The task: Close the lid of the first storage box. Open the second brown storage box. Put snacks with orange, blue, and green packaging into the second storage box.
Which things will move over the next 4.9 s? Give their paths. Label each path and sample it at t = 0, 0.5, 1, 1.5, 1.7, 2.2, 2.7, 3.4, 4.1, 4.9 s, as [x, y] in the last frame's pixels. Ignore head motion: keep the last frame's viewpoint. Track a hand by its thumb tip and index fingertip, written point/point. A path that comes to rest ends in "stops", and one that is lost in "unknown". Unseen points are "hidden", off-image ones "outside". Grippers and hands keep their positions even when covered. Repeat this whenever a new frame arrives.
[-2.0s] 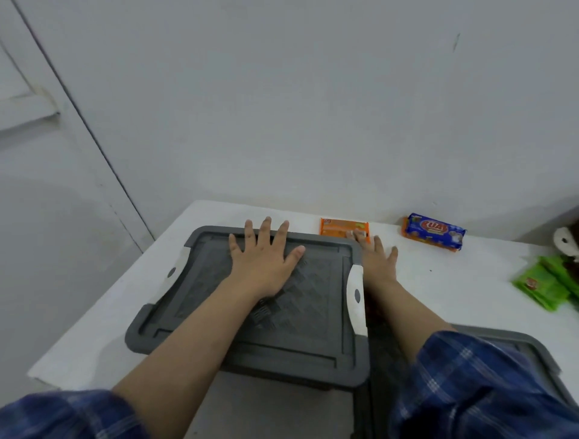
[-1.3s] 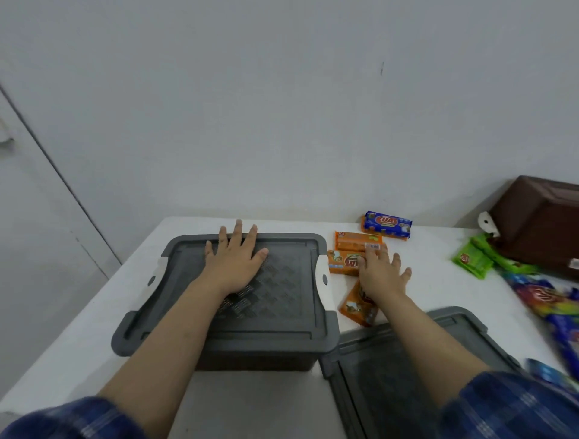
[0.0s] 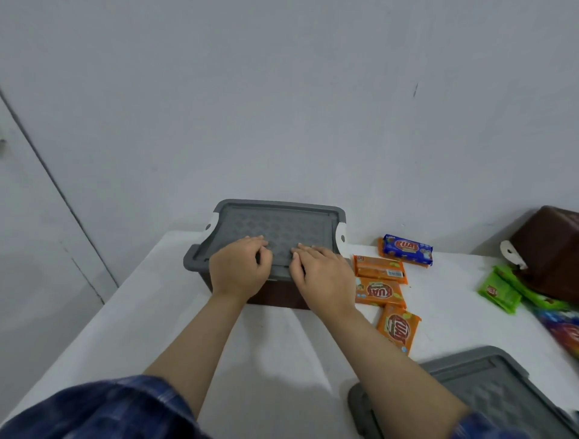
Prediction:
brown storage box with grey lid: [270, 249] [274, 230] [277, 223] stops
brown storage box without lid: [547, 252] [547, 252] [547, 252] outside outside outside [506, 253] [292, 337] [301, 337] [301, 337]
left hand: [260, 247]/[266, 247] [272, 223]/[271, 233] [455, 288]/[474, 283] [573, 237]/[549, 233] outside/[556, 230] [536, 244]/[546, 218] [437, 277]/[470, 254] [166, 365]/[193, 333] [352, 342]/[358, 327] [420, 327]/[397, 293]
right hand: [298, 255]/[297, 256] [309, 228]/[306, 241] [542, 302]/[522, 309] outside outside outside outside [429, 375]/[404, 344] [475, 361]/[462, 352] [553, 330]/[563, 316]

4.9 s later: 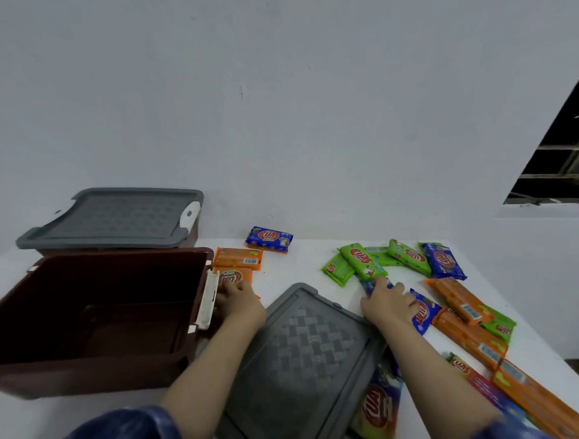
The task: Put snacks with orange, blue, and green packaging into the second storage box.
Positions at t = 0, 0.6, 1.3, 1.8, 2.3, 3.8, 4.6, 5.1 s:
orange snack packet: [228, 305] [275, 265] [101, 283] [77, 354] [27, 372] hidden hidden [73, 348]
rainbow snack packet: [378, 288] [358, 264] [163, 262] [157, 335] [140, 350] [127, 342] stops
blue snack packet: [407, 345] [407, 345] [407, 345] [407, 345] [407, 345] [407, 345] [427, 355] [194, 281]
rainbow snack packet: [484, 387] [484, 387] [484, 387] [484, 387] [484, 387] [484, 387] [467, 349] [277, 288]
left hand: [257, 307]/[243, 279] [292, 270]/[274, 244] [120, 253]/[110, 243] [74, 334]/[84, 325] outside/[27, 348] [375, 334]/[371, 340] [436, 342]/[449, 338] [197, 255]/[187, 234]
right hand: [366, 296]/[379, 284] [350, 274]/[365, 242] [127, 263]/[156, 217] [123, 339]/[142, 296] [111, 338]/[133, 307] [431, 323]/[423, 341] [455, 333]/[484, 308] [269, 265]/[290, 237]

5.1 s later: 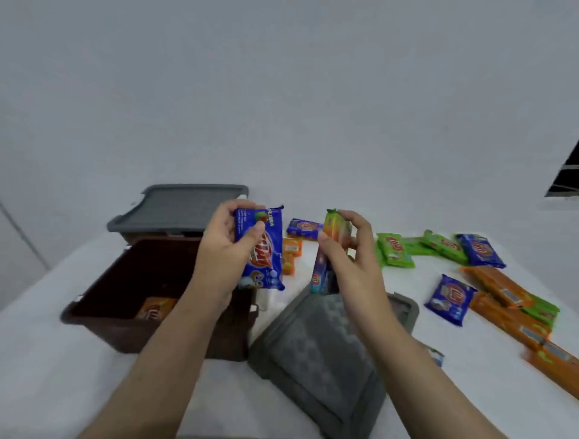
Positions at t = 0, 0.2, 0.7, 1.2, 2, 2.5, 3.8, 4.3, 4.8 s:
orange snack packet: [288, 264] hidden hidden hidden hidden hidden [293, 270] [325, 225] [193, 240]
blue snack packet: [260, 248] [161, 252] [151, 308] [133, 309] [140, 298] [146, 310] [146, 310] [146, 310] hidden
rainbow snack packet: [330, 252] [224, 247] [199, 300] [173, 325] [171, 320] hidden [182, 308] stops
green snack packet: [394, 250] [394, 250] [394, 250] [394, 250] [394, 250] [394, 250] [386, 244] [362, 233] [240, 239]
left hand: [263, 225]/[256, 208] [169, 228]/[169, 215] [150, 293]/[156, 287] [133, 320]/[139, 290] [154, 313]/[155, 284] [189, 287]/[203, 288] [299, 279]/[292, 249] [335, 224]/[315, 215] [197, 225]/[192, 202]
right hand: [323, 232]/[340, 210] [216, 223]/[232, 213] [186, 279]/[209, 272] [172, 313]/[194, 280] [174, 305]/[183, 284] [218, 276]/[210, 287] [381, 252]/[394, 239] [364, 231]/[370, 215] [239, 240]/[248, 222]

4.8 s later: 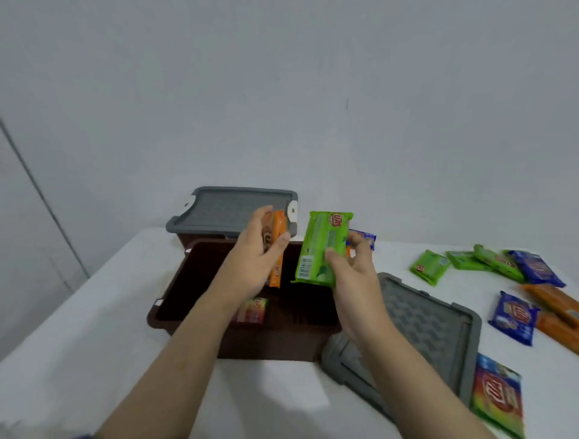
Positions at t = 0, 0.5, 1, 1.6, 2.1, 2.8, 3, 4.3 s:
orange snack packet: [275, 247] [225, 307] [212, 302] [214, 306] [203, 308] stops
orange snack packet: [337, 253] [337, 253] [337, 253] [337, 253] [337, 253] [337, 253] [337, 253] [409, 246]
green snack packet: [323, 248] [269, 288] [239, 326] [239, 329] [239, 316] stops
green snack packet: [430, 266] [430, 266] [430, 266] [430, 266] [430, 266] [430, 266] [430, 266] [442, 247]
left hand: [287, 233]/[278, 209] [216, 294]/[212, 288] [207, 317]/[214, 293] [210, 332]/[211, 292] [224, 305]/[234, 312] [392, 268]/[395, 255] [393, 267]/[389, 252] [389, 228]/[389, 225]
right hand: [327, 250]/[334, 231] [272, 288]/[280, 252] [241, 324]/[256, 283] [243, 326]/[232, 310] [263, 289]/[266, 315] [429, 249]/[428, 271] [439, 249]/[434, 262] [452, 238]/[454, 223]

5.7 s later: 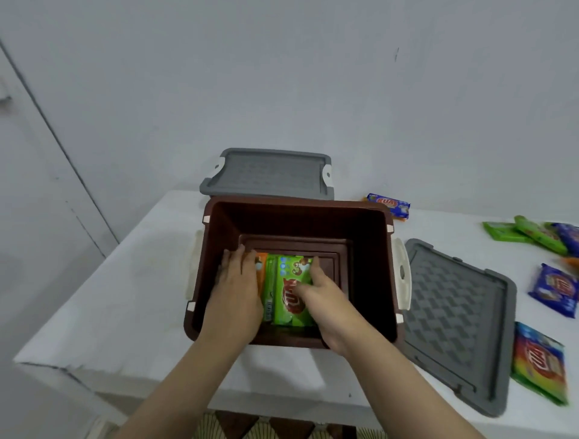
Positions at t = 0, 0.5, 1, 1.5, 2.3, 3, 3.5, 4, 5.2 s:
orange snack packet: [260, 272] [256, 274] [243, 270] stops
green snack packet: [292, 290] [282, 292] [288, 270] stops
rainbow snack packet: [540, 362] [540, 362] [540, 362] [544, 351] [550, 334] outside [366, 220] [292, 224] [317, 291]
orange snack packet: outside outside outside outside outside outside [430, 231] [321, 271] hidden
left hand: [250, 282]/[251, 244] [259, 282]/[251, 246] [298, 277]/[303, 280] [498, 332]/[512, 324] [575, 341]/[545, 302] outside [384, 216]/[363, 182] [306, 222]/[288, 197] [300, 264]/[295, 243]
right hand: [290, 284]/[312, 252] [285, 265]/[288, 271] [325, 262]/[326, 281] [538, 309]/[528, 330] outside outside [430, 214]/[452, 189] [319, 257]/[328, 244] [325, 254]/[325, 255]

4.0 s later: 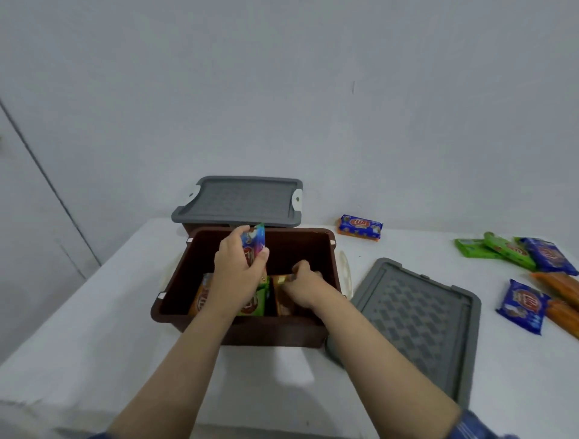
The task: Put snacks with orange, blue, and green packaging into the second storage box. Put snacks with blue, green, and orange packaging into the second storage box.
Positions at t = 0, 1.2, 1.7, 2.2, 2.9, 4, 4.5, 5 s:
rainbow snack packet: [252, 249] [283, 315] [282, 307] [282, 299] [282, 299] [282, 299] [282, 299] hidden
blue snack packet: [524, 305] [524, 305] [524, 305] [524, 305] [539, 303] [317, 235] [243, 265] [272, 298]
orange snack packet: [565, 317] [565, 317] [565, 317] [565, 317] outside [397, 264] [290, 289] [252, 349]
left hand: [264, 247]/[247, 223] [260, 288]/[258, 267] [305, 280]/[317, 274] [500, 301]/[515, 297] [547, 316]/[526, 293] [308, 232]/[310, 223] [232, 254]/[226, 243] [266, 290]/[267, 272]
right hand: [282, 281]/[294, 267] [286, 277]/[290, 278] [350, 268]/[345, 277] [566, 280]/[558, 290] [553, 318]/[556, 305] [392, 224]/[384, 217] [308, 263]/[300, 256] [283, 268]/[279, 262]

